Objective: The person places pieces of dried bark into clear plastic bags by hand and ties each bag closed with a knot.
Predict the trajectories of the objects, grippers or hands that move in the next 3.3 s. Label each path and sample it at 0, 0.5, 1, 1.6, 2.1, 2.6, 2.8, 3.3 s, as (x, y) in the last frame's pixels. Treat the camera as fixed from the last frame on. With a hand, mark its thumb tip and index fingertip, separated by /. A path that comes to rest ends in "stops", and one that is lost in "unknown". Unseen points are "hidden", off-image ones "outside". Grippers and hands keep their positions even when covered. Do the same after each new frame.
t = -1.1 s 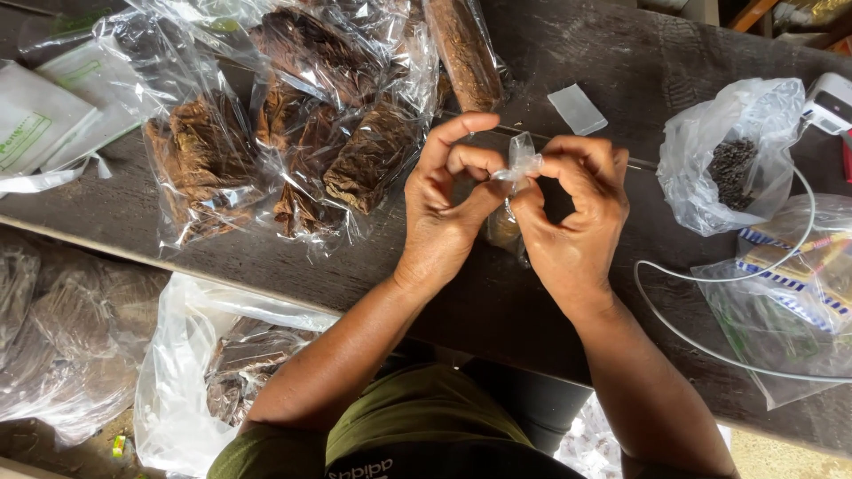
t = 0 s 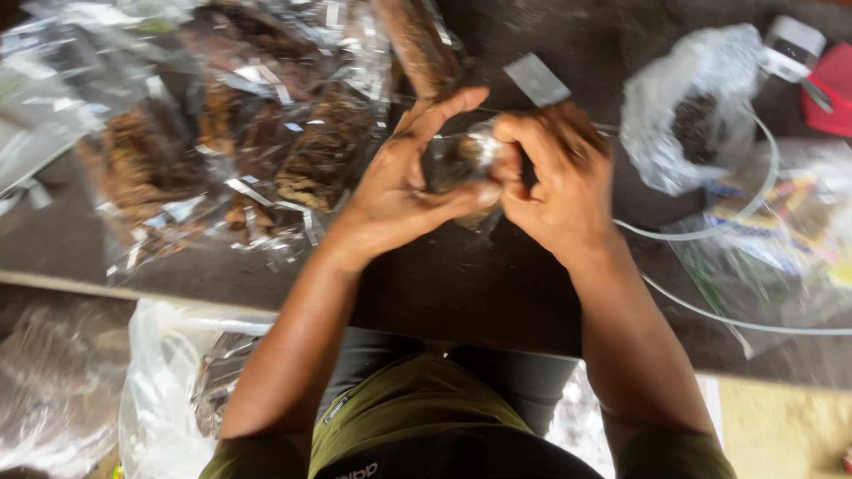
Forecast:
small knotted clear bag of dried bark: (471, 173) (581, 212) (357, 209) (251, 365) (156, 433) (209, 396) (213, 407) (213, 407)
left hand: (492, 187)/(482, 116) (492, 239)/(450, 240) (406, 163)/(370, 136) (349, 225)/(444, 191) (310, 311)/(344, 283) (257, 367)/(269, 355) (287, 419)/(292, 407) (249, 323)/(242, 334)
right hand: (515, 146)/(502, 139) (548, 136)/(539, 130) (448, 221)/(450, 186) (375, 351)/(376, 245) (408, 372)/(380, 313) (449, 288)/(430, 282) (422, 289)/(414, 288) (463, 283)/(451, 276)

